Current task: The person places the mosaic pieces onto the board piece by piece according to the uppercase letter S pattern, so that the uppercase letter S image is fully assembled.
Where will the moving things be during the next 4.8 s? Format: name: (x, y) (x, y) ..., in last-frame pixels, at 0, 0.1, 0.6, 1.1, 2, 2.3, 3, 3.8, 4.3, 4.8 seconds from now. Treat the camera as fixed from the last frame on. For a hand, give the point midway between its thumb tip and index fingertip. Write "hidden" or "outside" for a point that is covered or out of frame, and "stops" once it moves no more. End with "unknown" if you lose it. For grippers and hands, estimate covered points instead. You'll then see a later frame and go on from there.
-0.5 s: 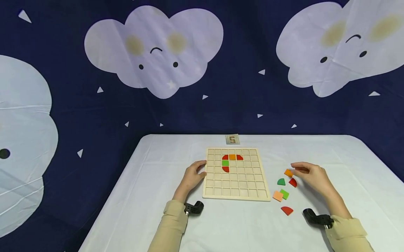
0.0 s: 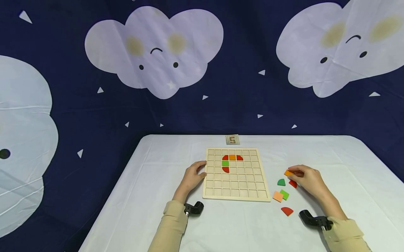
orange square tile: (288, 173) (288, 173) (288, 173) (274, 153) (234, 156) (233, 160) (232, 168) stops
right hand: (290, 174) (291, 173) (289, 172) (274, 153) (235, 156) (232, 160) (231, 168) (231, 170) (235, 159) (270, 152)

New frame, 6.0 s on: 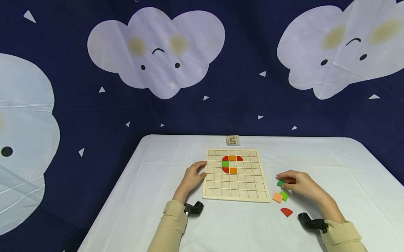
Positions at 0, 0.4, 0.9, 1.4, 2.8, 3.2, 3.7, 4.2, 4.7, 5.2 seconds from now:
dark green quarter-circle tile: (280, 183) (281, 180) (281, 181) (280, 180) (244, 158) (241, 164) (239, 169) stops
right hand: (280, 181) (279, 180) (280, 181) (279, 180) (243, 157) (239, 163) (238, 168) stops

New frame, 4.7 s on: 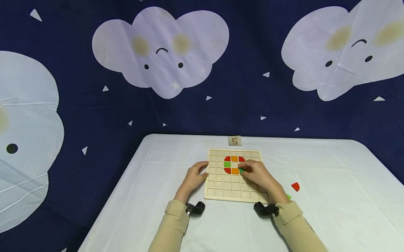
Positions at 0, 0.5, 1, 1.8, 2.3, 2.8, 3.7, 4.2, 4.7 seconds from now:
light green square tile: (288, 197) (288, 197) (288, 197) (288, 197) (286, 196) (282, 191) (253, 168) (243, 173) (243, 177)
right hand: (240, 170) (240, 169) (263, 158) (284, 186) (282, 194) (281, 191) (253, 169) (243, 174) (243, 177)

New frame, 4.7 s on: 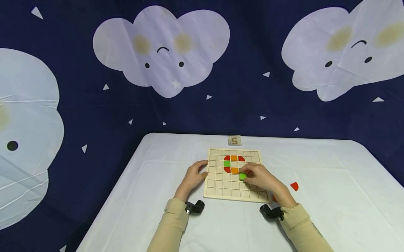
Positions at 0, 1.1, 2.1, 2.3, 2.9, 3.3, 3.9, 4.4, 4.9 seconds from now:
red quarter-circle tile: (295, 186) (295, 186) (295, 186) (295, 187) (291, 185) (290, 186) (290, 182) (265, 170) (245, 178)
right hand: (242, 176) (266, 166) (301, 183) (299, 186) (292, 183) (288, 185) (286, 181) (261, 172) (242, 180)

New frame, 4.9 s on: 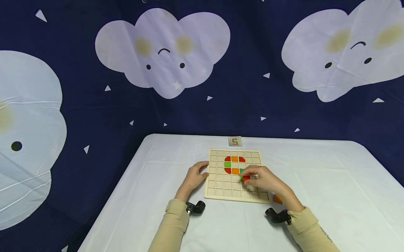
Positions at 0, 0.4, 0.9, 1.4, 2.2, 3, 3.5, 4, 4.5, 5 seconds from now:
orange square tile: (277, 200) (277, 200) (277, 200) (277, 200) (278, 198) (276, 182) (247, 174) (235, 182) (237, 185) (236, 185)
right hand: (243, 180) (240, 185) (241, 185) (256, 177) (277, 197) (275, 182) (246, 174) (235, 182) stops

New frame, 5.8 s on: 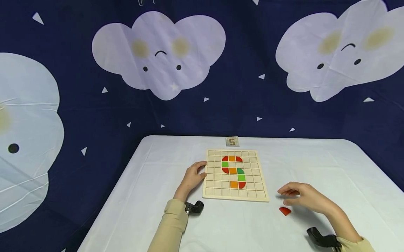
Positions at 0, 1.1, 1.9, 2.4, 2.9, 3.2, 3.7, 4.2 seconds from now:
red quarter-circle tile: (285, 211) (274, 176) (273, 177) (272, 176) (273, 177) (274, 184) stops
right hand: (282, 198) (274, 178) (273, 176) (270, 176) (271, 178) (271, 176) (272, 183) (272, 182)

